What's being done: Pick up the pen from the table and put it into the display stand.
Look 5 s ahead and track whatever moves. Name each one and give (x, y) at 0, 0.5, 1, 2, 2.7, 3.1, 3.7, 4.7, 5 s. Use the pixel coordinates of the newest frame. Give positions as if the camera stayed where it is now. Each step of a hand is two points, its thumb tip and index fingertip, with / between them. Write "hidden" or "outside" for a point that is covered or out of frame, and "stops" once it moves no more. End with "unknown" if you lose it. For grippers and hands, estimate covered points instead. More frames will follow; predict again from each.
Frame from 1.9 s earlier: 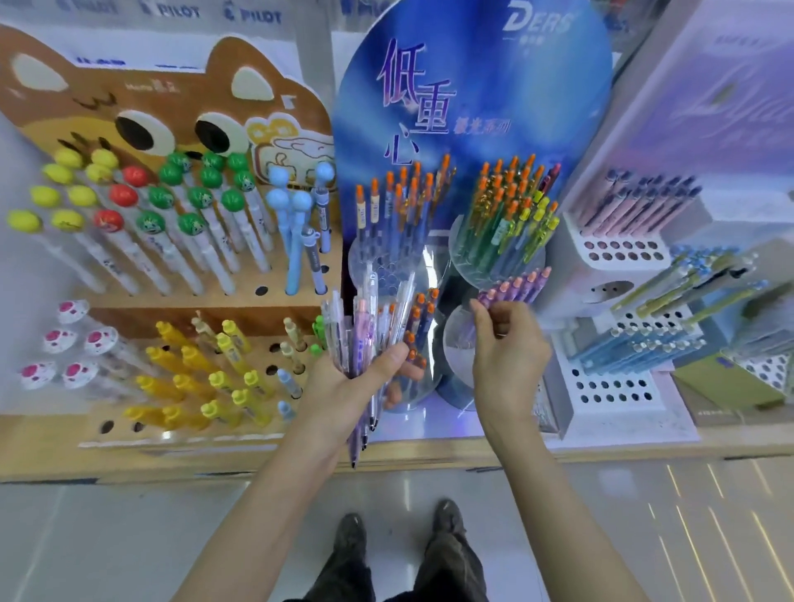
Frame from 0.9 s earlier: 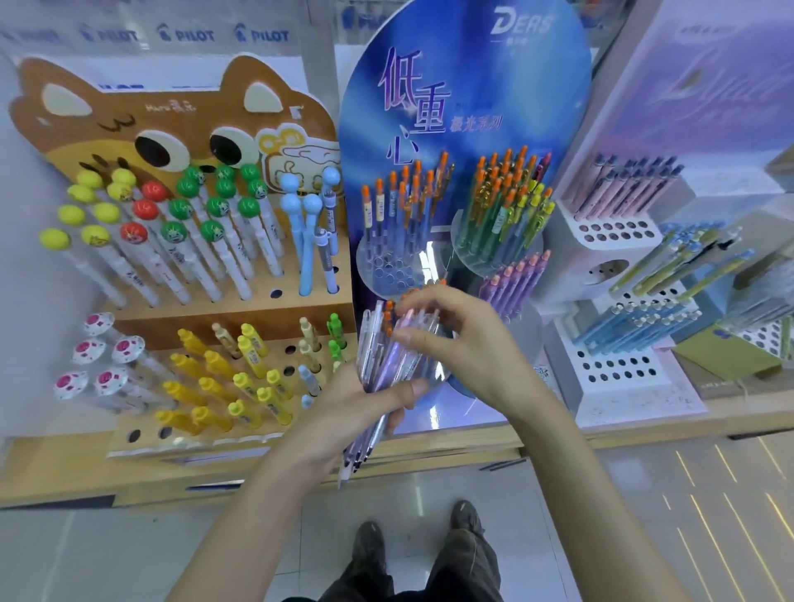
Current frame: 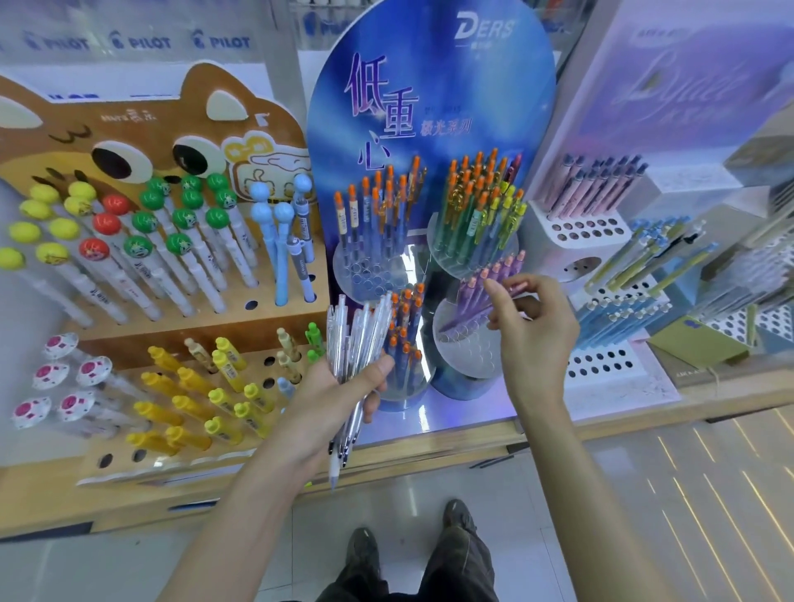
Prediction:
bunch of clear and white pens: (354, 366) (346, 366) (339, 366) (377, 376) (589, 339) (683, 335) (698, 310) (762, 301) (767, 302)
purple pen with pink top: (484, 312) (469, 316) (461, 317) hidden hidden hidden hidden hidden hidden
clear gel pen: hidden hidden hidden (429, 363) (693, 332) outside (783, 309) hidden hidden
left hand: (391, 357)/(386, 368) (383, 358)/(383, 364) (371, 352)/(373, 365) (414, 373)/(418, 350) (617, 329)/(623, 332) (705, 315)/(713, 318) (724, 298)/(727, 296) outside/(786, 283) (790, 280)/(777, 280)
right hand: (490, 277)/(504, 287) (450, 297)/(468, 303) (449, 308)/(454, 326) (435, 312)/(436, 341) (714, 299)/(693, 317) outside (786, 306)/(787, 312) outside outside

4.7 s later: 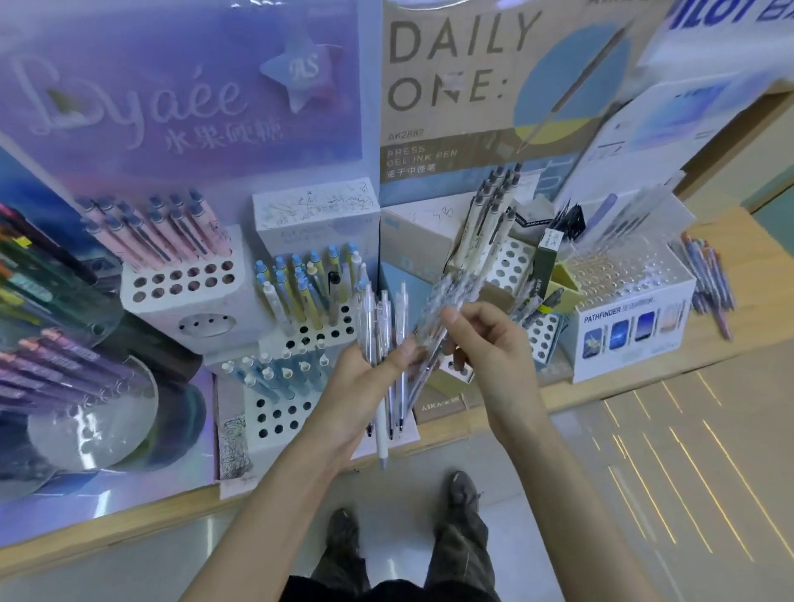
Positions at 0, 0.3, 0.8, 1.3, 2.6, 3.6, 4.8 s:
bunch of clear and white pens: (382, 360) (421, 349) (445, 373) (449, 375) (433, 374) (457, 387) (436, 404)
clear gel pen: (434, 354) (514, 301) (500, 307) (483, 298) (486, 300) hidden hidden
clear gel pen: hidden hidden (456, 356) (461, 357) (451, 357) (485, 359) (496, 310)
white gel pen: hidden hidden (468, 412) (471, 416) (456, 424) (477, 428) (458, 453)
left hand: (416, 341)/(423, 330) (447, 320)/(448, 316) (465, 341)/(455, 328) (469, 343)/(462, 343) (460, 345)/(450, 342) (501, 361)/(483, 352) (442, 382)/(445, 377)
right hand: (445, 309)/(440, 328) (529, 270)/(526, 287) (504, 301)/(500, 300) (480, 291)/(485, 301) (486, 286)/(489, 288) (490, 324)/(482, 318) (494, 313)/(496, 309)

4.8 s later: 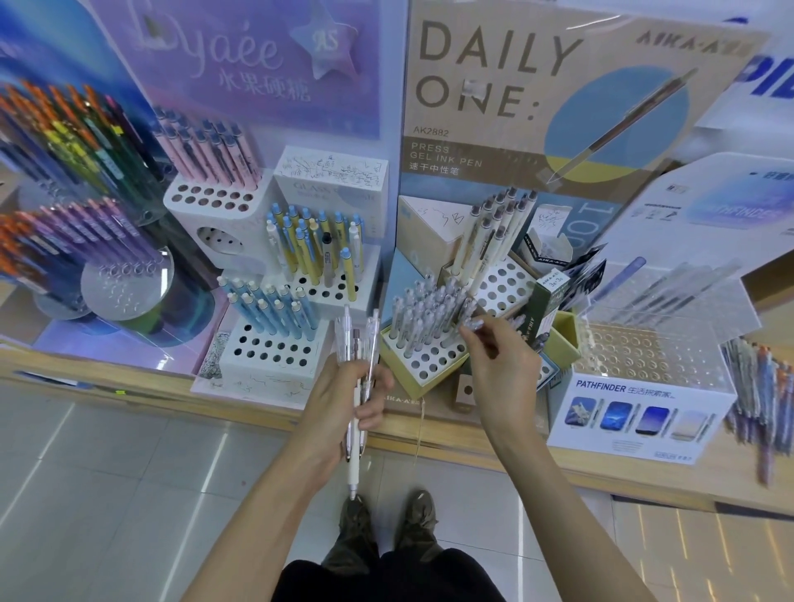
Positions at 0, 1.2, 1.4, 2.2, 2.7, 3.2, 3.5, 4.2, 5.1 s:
bunch of clear and white pens: (357, 379) (356, 372) (356, 372) (347, 368) (346, 366) (360, 371) hidden hidden hidden
clear gel pen: (371, 360) (468, 336) (468, 329) (442, 346) (445, 331) hidden hidden hidden hidden
clear gel pen: hidden (351, 359) (351, 360) (342, 356) (340, 351) (359, 371) (387, 363) (452, 344) (435, 348)
white gel pen: (355, 428) (369, 385) (364, 391) (355, 387) (353, 378) (368, 371) (378, 357) (369, 369) (376, 364)
left hand: (371, 361)/(379, 360) (374, 348)/(391, 352) (374, 345)/(390, 350) (364, 341)/(381, 347) (361, 335)/(377, 344) (366, 345)/(377, 352) (392, 357)/(395, 338) (373, 355)/(378, 348) (382, 366)/(388, 353)
right hand: (463, 328)/(468, 326) (473, 309)/(480, 325) (469, 312)/(474, 324) (438, 342)/(441, 338) (446, 329)/(449, 328) (428, 317)/(418, 318) (390, 332)/(393, 341) (452, 348)/(449, 332) (423, 349)/(440, 318)

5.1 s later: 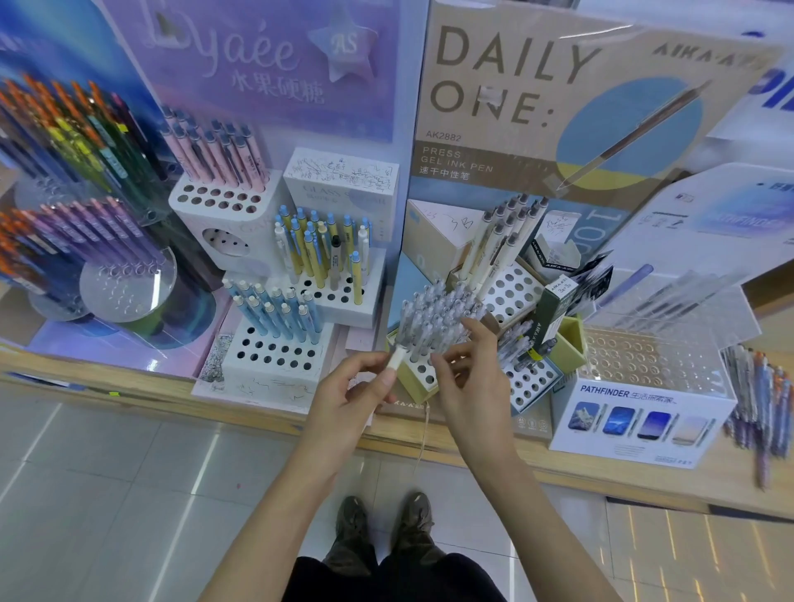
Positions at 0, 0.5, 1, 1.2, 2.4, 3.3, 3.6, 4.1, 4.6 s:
white gel pen: (387, 370) (525, 304) (519, 274) (511, 266) hidden hidden hidden hidden hidden
left hand: (393, 372)/(399, 359) (463, 334)/(465, 311) (461, 342)/(463, 292) (458, 338)/(460, 293) (662, 482)/(676, 469) (763, 422)/(751, 403) (772, 393)/(746, 370) (784, 383)/(693, 354) (778, 386)/(735, 377)
right hand: (432, 355)/(450, 323) (556, 282)/(555, 282) (535, 259)/(537, 257) (514, 247)/(519, 247) (790, 531)/(775, 509) outside outside outside (787, 401)/(786, 387)

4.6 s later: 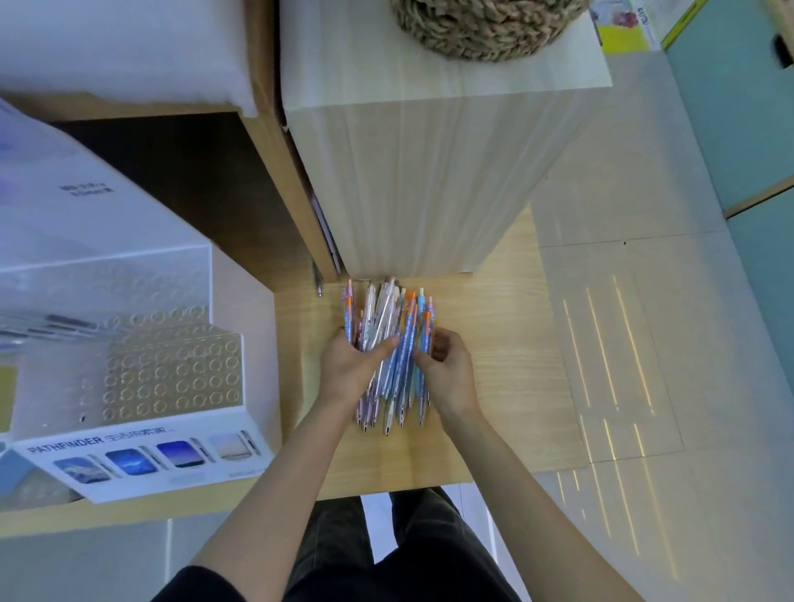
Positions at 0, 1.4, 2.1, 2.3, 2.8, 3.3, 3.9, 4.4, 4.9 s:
bunch of assorted pens: (380, 354) (115, 459) outside outside outside outside outside outside outside
light blue pen: (399, 354) (161, 470) outside outside outside outside outside outside outside
white gel pen: hidden (104, 415) outside outside outside outside outside outside outside
purple pen with pink top: (428, 341) (169, 425) outside outside outside outside outside outside outside
blue pen with orange top: hidden (234, 439) outside outside outside outside outside outside outside
left hand: (399, 334)/(372, 328) (144, 426)/(171, 398) outside outside outside outside outside outside outside
right hand: (415, 348)/(425, 327) (153, 411)/(152, 457) outside outside outside outside outside outside outside

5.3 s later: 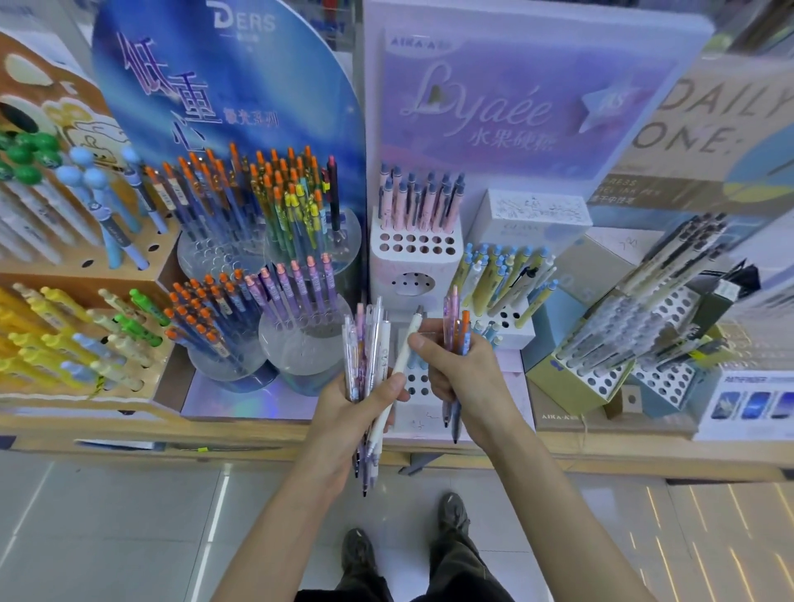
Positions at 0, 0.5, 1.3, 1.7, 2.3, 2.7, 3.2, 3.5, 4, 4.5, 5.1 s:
bunch of assorted pens: (367, 391) (391, 387) (591, 313) (637, 272) (677, 256) (684, 264) (661, 268) (688, 267) (599, 296) (321, 325) (194, 332)
white gel pen: (399, 370) (425, 374) (783, 274) (773, 254) (752, 259) (740, 261) (739, 267) hidden hidden hidden hidden
purple pen with pink top: (450, 348) (488, 338) outside outside (773, 239) (750, 232) outside outside (676, 228) (444, 251) (340, 301)
blue pen with orange top: (460, 372) (496, 367) outside outside (780, 258) (762, 248) outside outside (719, 270) (510, 263) (380, 299)
left hand: (401, 377)/(399, 378) (433, 380)/(422, 375) (635, 307)/(617, 314) (674, 261)/(661, 280) (740, 246)/(690, 268) (742, 248)/(693, 280) (708, 263)/(690, 268) (747, 267)/(715, 267) (654, 279)/(632, 282) (357, 303)/(346, 311) (230, 320)/(214, 333)
right hand: (412, 339)/(417, 334) (449, 331)/(452, 311) outside (784, 235)/(790, 220) (738, 246)/(745, 242) (721, 245)/(729, 236) outside outside/(779, 218) (712, 188)/(687, 218) (473, 215)/(475, 238) (356, 282)/(355, 290)

